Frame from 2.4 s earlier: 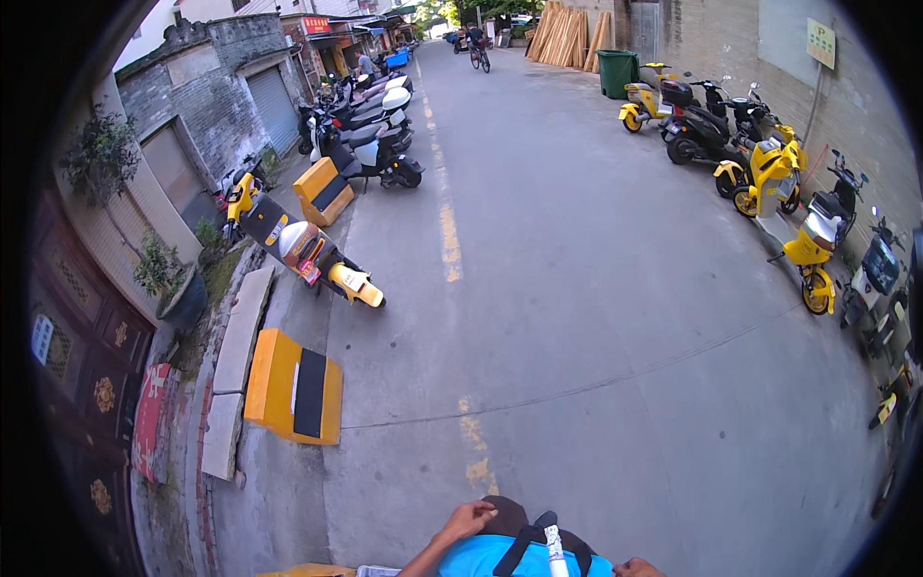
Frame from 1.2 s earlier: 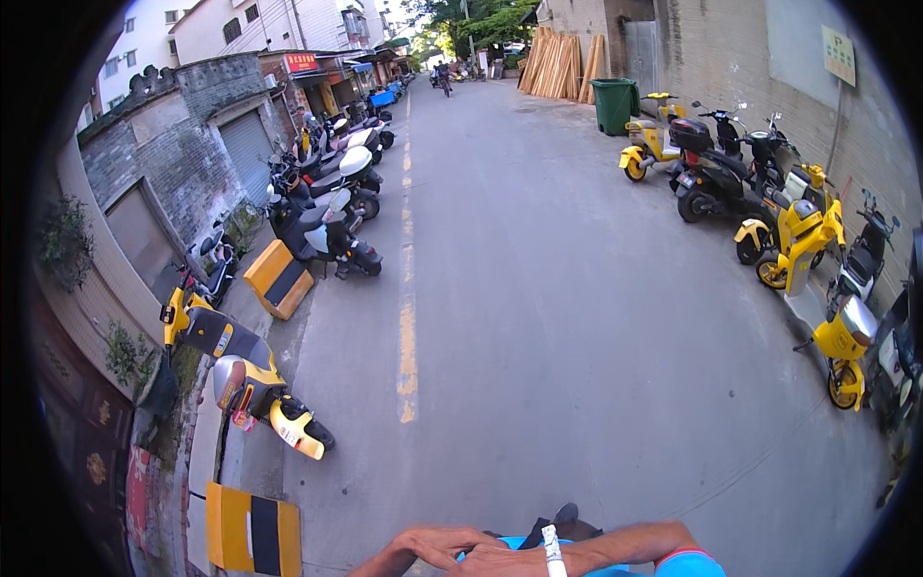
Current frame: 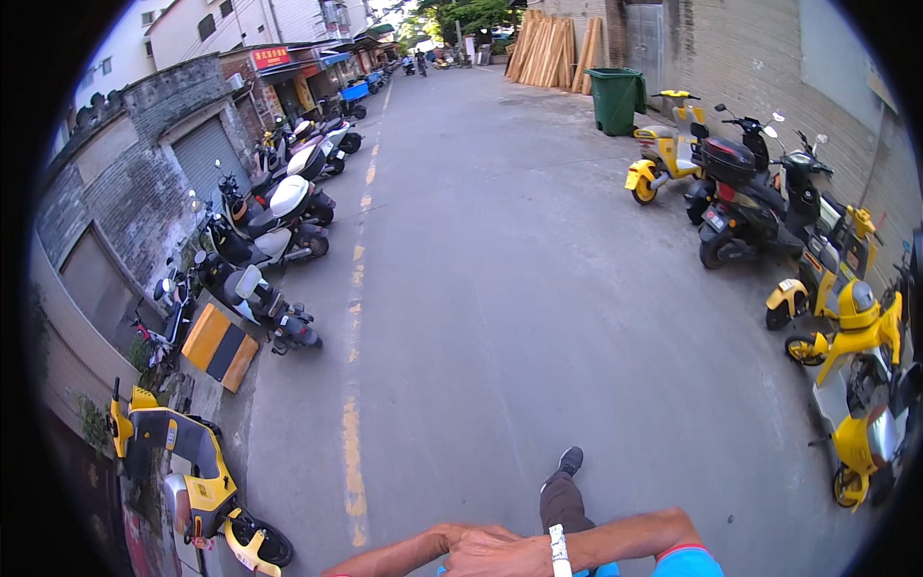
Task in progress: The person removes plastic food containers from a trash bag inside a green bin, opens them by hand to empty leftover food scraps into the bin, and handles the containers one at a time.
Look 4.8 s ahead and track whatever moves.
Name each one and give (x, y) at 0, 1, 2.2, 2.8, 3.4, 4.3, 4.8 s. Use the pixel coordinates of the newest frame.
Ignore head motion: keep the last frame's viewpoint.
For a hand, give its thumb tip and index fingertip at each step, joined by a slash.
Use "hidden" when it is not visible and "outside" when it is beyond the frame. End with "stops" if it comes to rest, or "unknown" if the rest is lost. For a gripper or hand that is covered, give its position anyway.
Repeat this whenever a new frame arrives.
left hand: (510, 550)/(534, 542) (522, 252)/(526, 262) (514, 166)/(516, 173) (512, 135)/(512, 141) (512, 133)/(511, 137) (531, 104)/(531, 107) (528, 116)/(529, 118)
right hand: outside (493, 227)/(491, 227) (512, 113)/(506, 117) (563, 166)/(563, 168) (569, 144)/(569, 147) (562, 131)/(562, 134) (578, 109)/(578, 111)

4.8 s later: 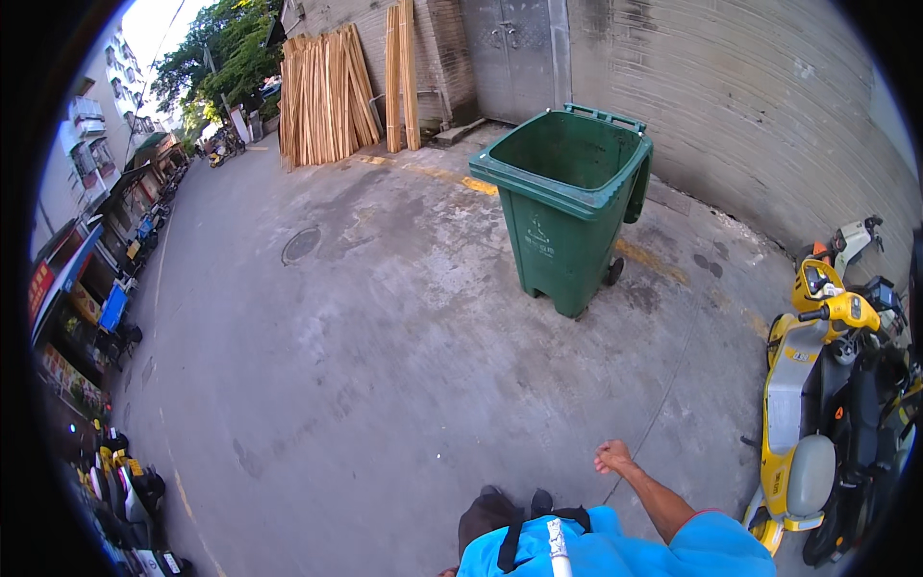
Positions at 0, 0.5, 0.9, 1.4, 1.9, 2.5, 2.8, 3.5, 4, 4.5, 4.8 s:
left hand: (450, 554)/(455, 556) (410, 432)/(414, 436) (423, 320)/(425, 325) (417, 347)/(419, 351) (418, 270)/(419, 278) (414, 250)/(417, 256) (406, 234)/(406, 241) (438, 187)/(437, 192) (455, 176)/(455, 180) (458, 167)/(455, 172) (451, 162)/(448, 167)
right hand: (598, 452)/(596, 453) (542, 355)/(541, 358) (551, 267)/(548, 271) (565, 159)/(563, 162) (575, 151)/(574, 155) (573, 151)/(573, 156) (565, 156)/(565, 160) (561, 178)/(562, 182) (560, 208)/(559, 211) (566, 239)/(566, 240) (572, 240)/(571, 243)

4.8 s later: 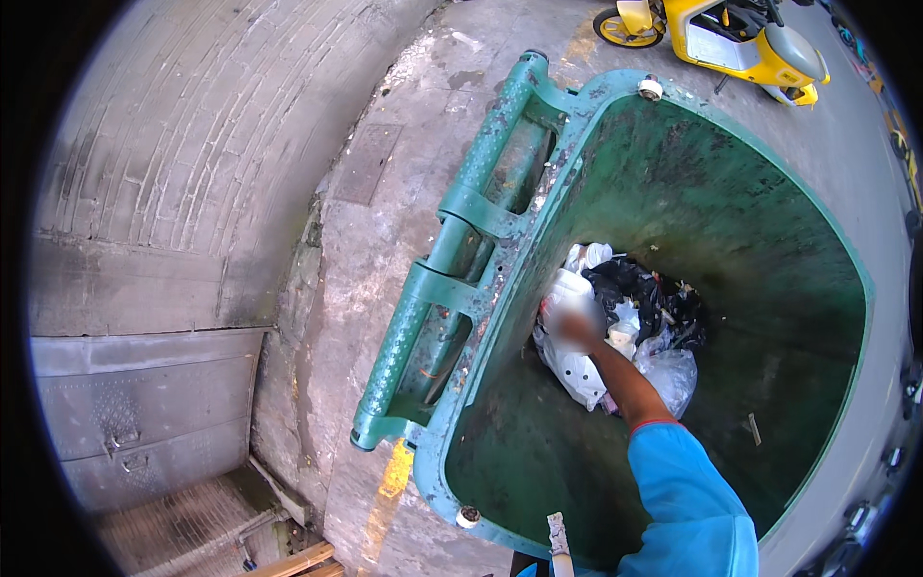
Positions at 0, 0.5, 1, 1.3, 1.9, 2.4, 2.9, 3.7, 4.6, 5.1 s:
translucent white plastic takeaway bag: (565, 296) (574, 326) (613, 378) (719, 420) hidden outside outside outside outside outside
left hand: (486, 574)/(487, 570) (484, 568)/(484, 563) (467, 519)/(472, 515) (450, 505)/(453, 499) outside outside outside outside outside outside
right hand: (562, 319)/(566, 320) (564, 350)/(570, 352) (622, 368)/(620, 362) (730, 390)/(725, 387) outside outside outside outside outside outside

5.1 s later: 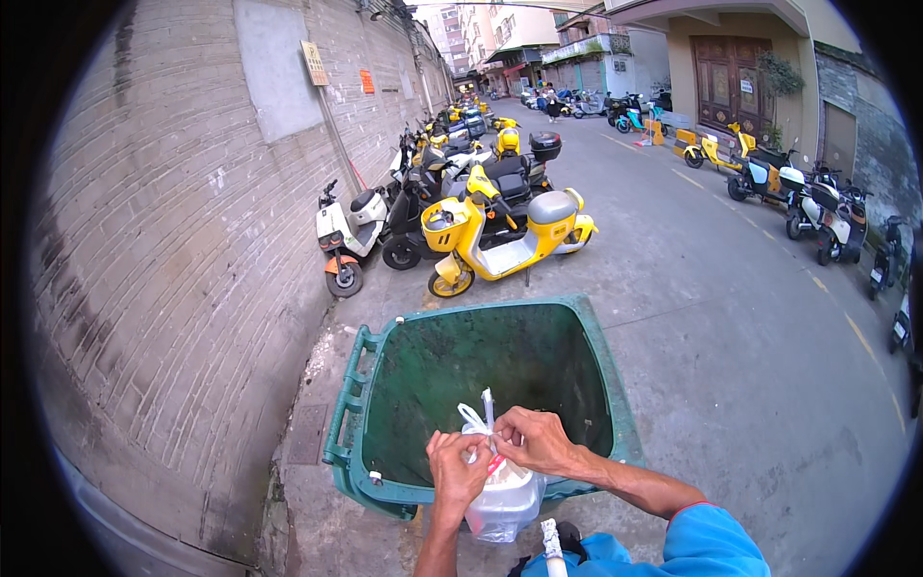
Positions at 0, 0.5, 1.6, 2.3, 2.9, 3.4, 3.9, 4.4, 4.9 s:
translucent white plastic takeaway bag: (505, 490) (514, 490) (519, 485) (526, 478) (521, 477) stops
right hand: (499, 441)/(501, 432) (513, 443)/(512, 432) (512, 445)/(514, 434) (521, 435)/(524, 429) (527, 431)/(524, 429) (522, 435)/(524, 434) (528, 428)/(525, 430) (518, 440)/(527, 438) (541, 443)/(533, 449)

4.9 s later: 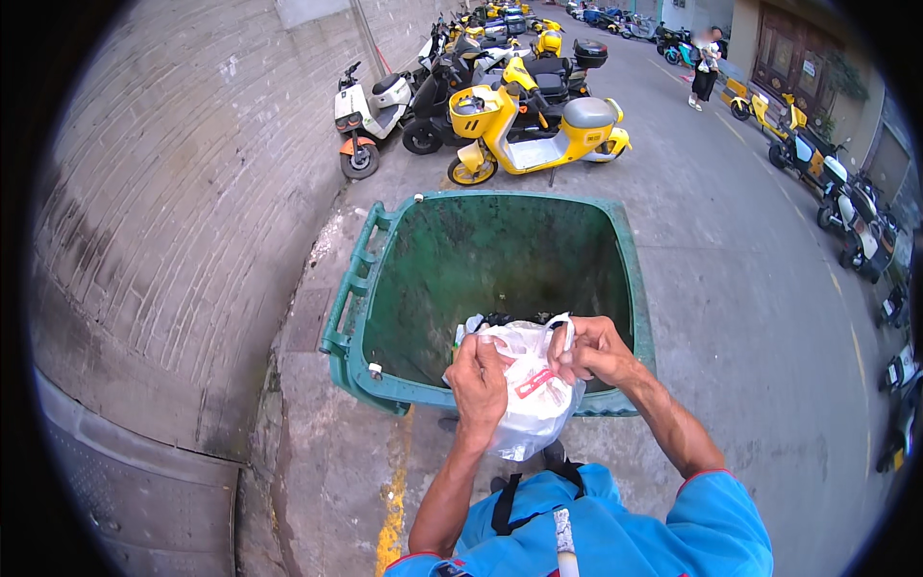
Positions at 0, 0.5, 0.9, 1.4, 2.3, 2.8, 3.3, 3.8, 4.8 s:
translucent white plastic takeaway bag: (534, 394) (542, 394) (543, 394) (537, 353) (556, 351) (544, 337) (545, 342) (554, 337) (568, 373)
white plastic food container: hidden hidden hidden hidden hidden (546, 332) (550, 336) (583, 320) (603, 359)
left hand: (489, 339)/(494, 348) (535, 371)/(519, 349) (532, 371)/(516, 349) (519, 333)/(517, 317) (529, 329)/(534, 320) (512, 331)/(509, 328) (521, 361)/(514, 356) (512, 378)/(504, 372) (527, 430)/(525, 413)
right hand: (567, 357)/(556, 361) (564, 347)/(556, 335) (561, 349)/(558, 338) (567, 313)/(564, 313) (575, 313)/(577, 306) (583, 284)/(589, 301) (602, 269)/(603, 289) (633, 259)/(627, 283) (655, 297)/(656, 291)

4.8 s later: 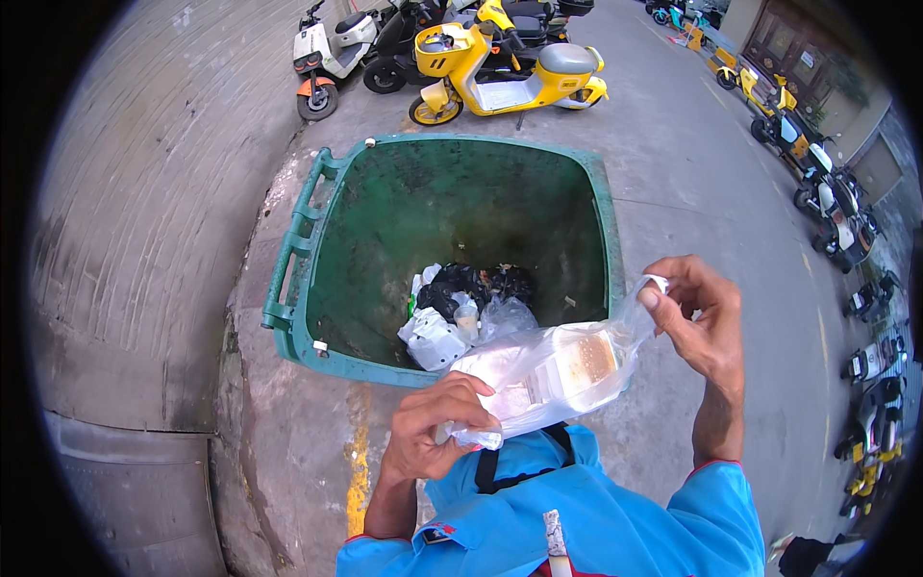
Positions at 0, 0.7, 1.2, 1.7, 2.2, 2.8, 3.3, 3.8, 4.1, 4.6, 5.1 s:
translucent white plastic takeaway bag: (541, 378) (530, 380) (543, 377) (534, 376) (557, 358) (680, 373) (690, 366) (620, 362) (616, 369) stops
white plastic food container: (584, 364) (577, 368) (576, 354) (565, 347) (577, 344) (701, 347) (695, 354) (626, 369) (606, 385) (656, 364) (713, 314)
left hand: (492, 442)/(489, 420) (508, 438)/(507, 421) (515, 422)/(521, 409) (521, 424)/(524, 407) (514, 393)/(530, 374) (724, 371)/(740, 359) (701, 359)/(703, 352) (607, 371)/(610, 368) (585, 383)/(580, 376) (639, 359)/(651, 367) (702, 332)/(702, 298)
right hand: (652, 292)/(653, 282) (574, 400)/(601, 373) (603, 363)/(620, 358) (590, 358)/(605, 350) (603, 342)/(611, 320) (716, 364)/(720, 363) (704, 362)/(706, 364) (630, 379)/(632, 378) (611, 395)/(614, 396) (665, 392)/(669, 381) (731, 346)/(740, 330)

